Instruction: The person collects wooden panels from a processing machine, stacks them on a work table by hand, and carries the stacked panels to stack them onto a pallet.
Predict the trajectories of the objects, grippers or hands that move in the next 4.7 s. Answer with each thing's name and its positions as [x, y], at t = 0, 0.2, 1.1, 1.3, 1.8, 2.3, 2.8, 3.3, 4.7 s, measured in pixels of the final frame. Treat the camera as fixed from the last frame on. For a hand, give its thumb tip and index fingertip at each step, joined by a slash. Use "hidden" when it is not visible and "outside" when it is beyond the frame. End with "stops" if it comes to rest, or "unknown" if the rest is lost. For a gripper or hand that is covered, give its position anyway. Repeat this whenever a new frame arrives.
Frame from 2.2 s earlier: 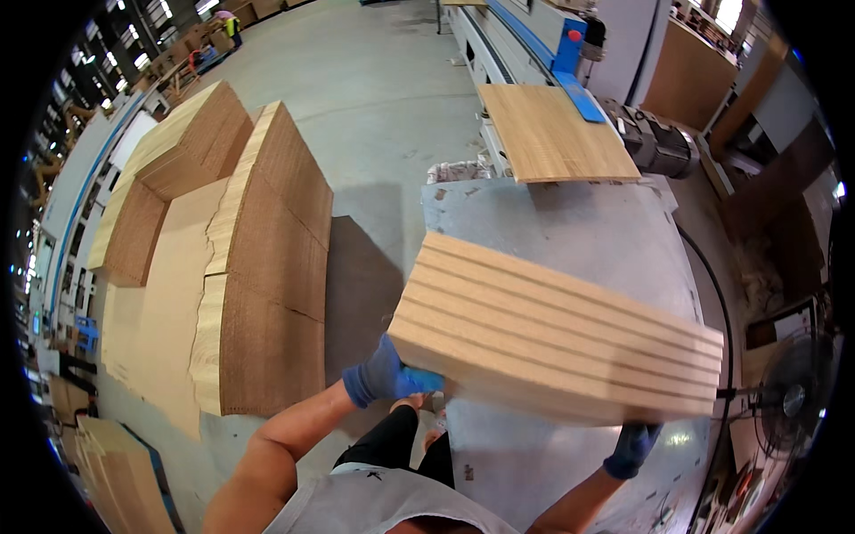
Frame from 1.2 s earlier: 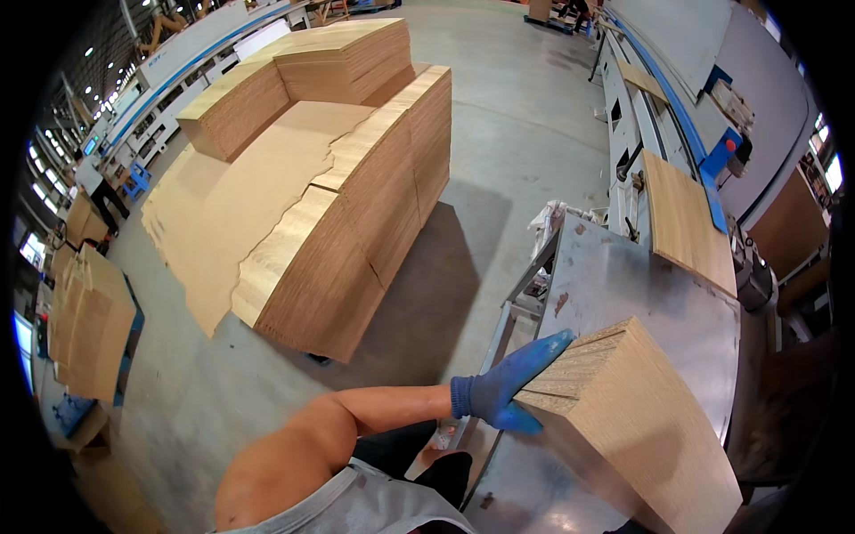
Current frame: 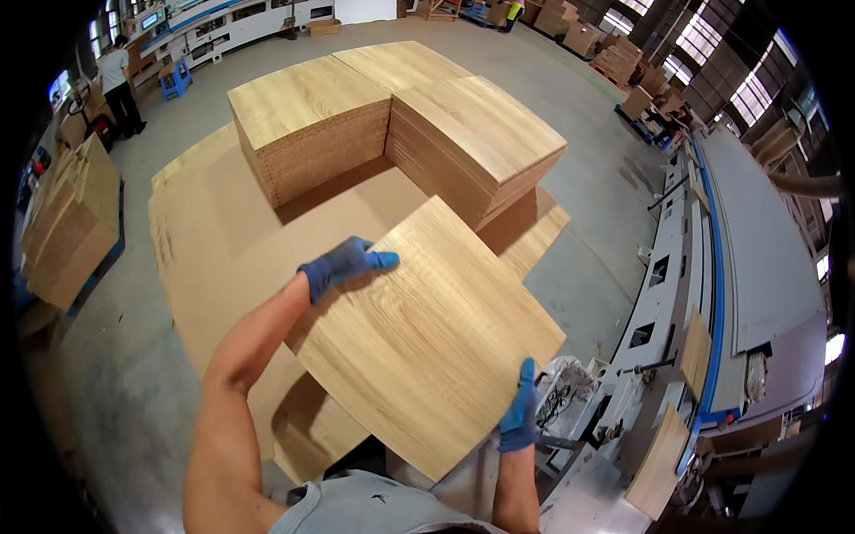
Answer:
stack of wooden panels: [425, 336] [400, 280] [380, 236] [382, 236] [397, 232] [392, 220] [376, 220] [373, 224] [392, 231]
left hand: [394, 263]/[385, 263] [371, 200]/[360, 206] [301, 277]/[299, 283] [311, 275]/[315, 288] [315, 274]/[314, 293] [305, 250]/[305, 269] [312, 253]/[309, 265] [310, 263]/[314, 272] [517, 446]/[517, 438]
right hand: [526, 364]/[509, 357] [486, 305]/[472, 307] [442, 275]/[441, 294] [437, 273]/[435, 294] [427, 267]/[428, 287] [420, 252]/[418, 267] [420, 249]/[418, 264] [468, 298]/[461, 303] outside

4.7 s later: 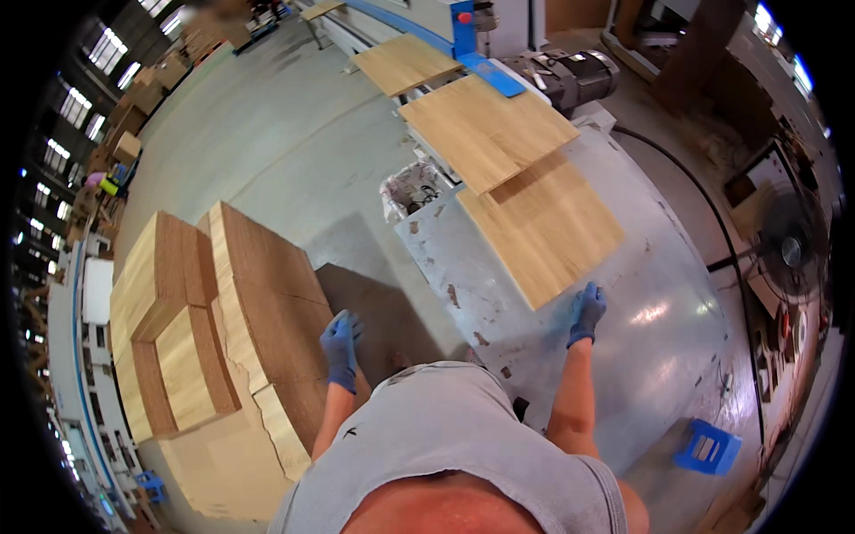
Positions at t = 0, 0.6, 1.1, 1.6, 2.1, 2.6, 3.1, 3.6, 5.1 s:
stack of wooden panels: [544, 234] [555, 236] [556, 221] [543, 229] [545, 231] [546, 223] [551, 230] [555, 239] [542, 222]
left hand: [343, 319]/[345, 312] [376, 310]/[380, 310] [374, 273]/[378, 276] [385, 291]/[387, 292] [406, 287]/[404, 292] [404, 301]/[405, 306] [403, 305]/[404, 310] [400, 300]/[400, 303] [409, 295]/[406, 300]
right hand: [592, 284]/[587, 293] [599, 272]/[594, 281] [591, 262]/[591, 283] [584, 276]/[589, 284] [578, 280]/[580, 289] [589, 270]/[584, 278] [598, 268]/[591, 273] [597, 269]/[582, 283] [573, 271]/[579, 281]

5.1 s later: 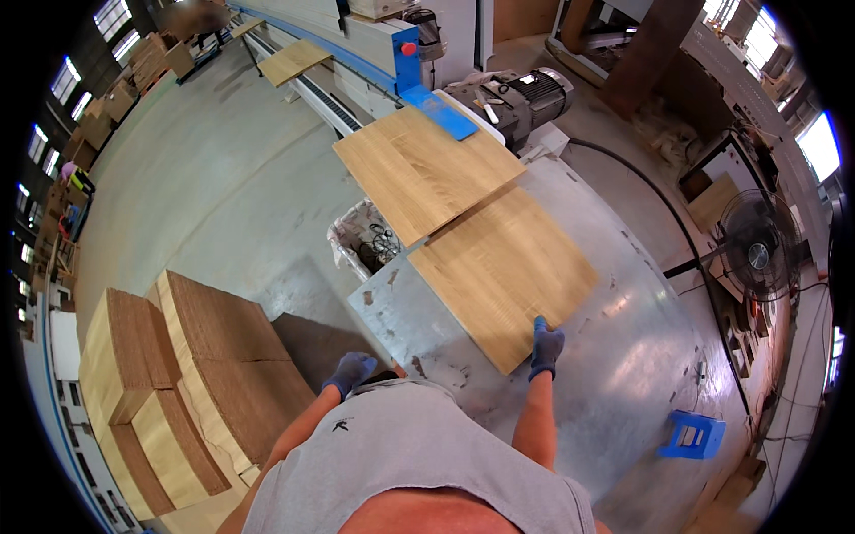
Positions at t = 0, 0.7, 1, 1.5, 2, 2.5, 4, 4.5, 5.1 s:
stack of wooden panels: [505, 278] [506, 280] [508, 280] [513, 296] [513, 290] [512, 287] [510, 278] [515, 283] [526, 279]
light oak panel: [294, 61] [294, 61] [294, 61] [294, 61] [388, 100] [429, 139] [505, 258] [499, 269] [507, 273]
light oak panel: [246, 25] [246, 25] [246, 25] [246, 25] [246, 25] [246, 25] [246, 25] [246, 25] [316, 132]
left hand: [373, 360]/[371, 363] [370, 360]/[369, 361] [364, 353]/[365, 355] [345, 268]/[351, 270] [359, 188]/[370, 192] [377, 194]/[384, 192] [359, 207]/[366, 212] [328, 164]/[333, 171] [368, 162]/[375, 165]
right hand: [539, 319]/[546, 326] [547, 320]/[551, 326] [551, 319]/[549, 329] [558, 320]/[548, 335] [556, 319]/[548, 330] [553, 326]/[548, 332] [557, 321]/[557, 321] [563, 322]/[558, 326] [573, 318]/[564, 320]

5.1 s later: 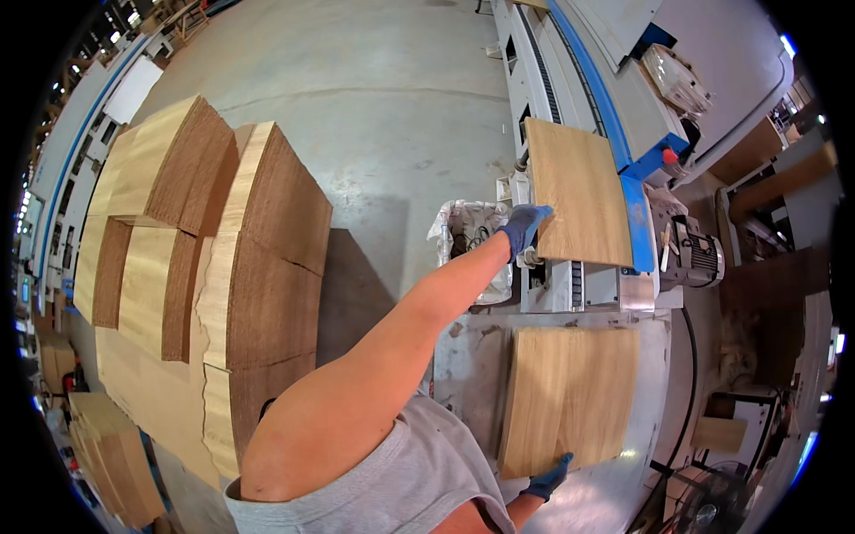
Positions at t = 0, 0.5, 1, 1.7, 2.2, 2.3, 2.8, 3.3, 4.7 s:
stack of wooden panels: [570, 398] [560, 415] [561, 397] [572, 400] [573, 394] [579, 402] [569, 409] [564, 399] [569, 399]
light oak panel: [570, 398] [564, 418] hidden hidden hidden hidden hidden hidden hidden
light oak panel: [578, 191] [684, 377] [591, 424] [609, 410] [570, 390] [575, 396] [572, 400] [580, 399] hidden
light oak panel: [653, 18] [653, 18] [653, 18] [653, 18] [653, 18] [653, 18] [578, 126] [660, 241] [621, 415]
left hand: [554, 210]/[555, 214] [532, 318]/[534, 315] [517, 365]/[514, 355] [553, 344]/[548, 331] [531, 214]/[527, 227] [532, 193]/[532, 208] [542, 182]/[544, 191] [551, 251]/[555, 246] [566, 355]/[562, 335]

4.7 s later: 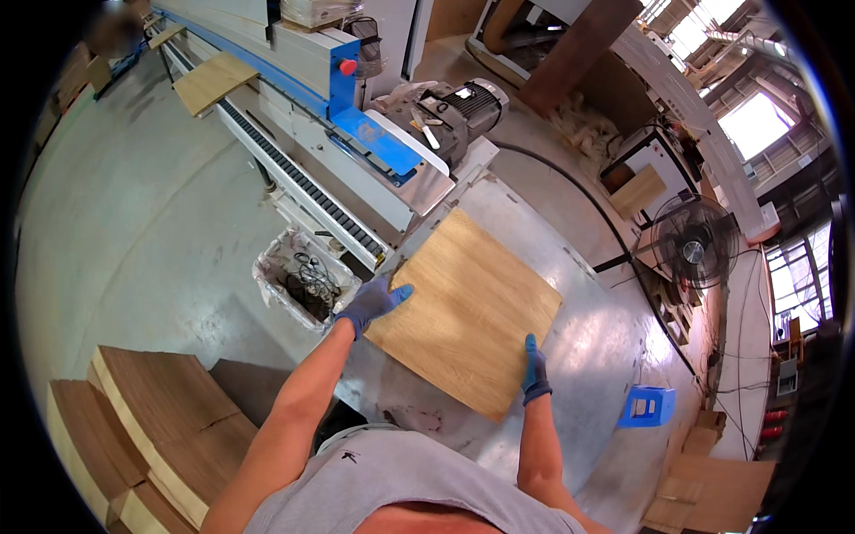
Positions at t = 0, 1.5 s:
stack of wooden panels: [462, 311] [410, 434]
light oak panel: [462, 311] [397, 519]
left hand: [413, 291]/[400, 278] [342, 456]/[340, 436]
right hand: [530, 337]/[521, 337] [480, 402]/[469, 378]

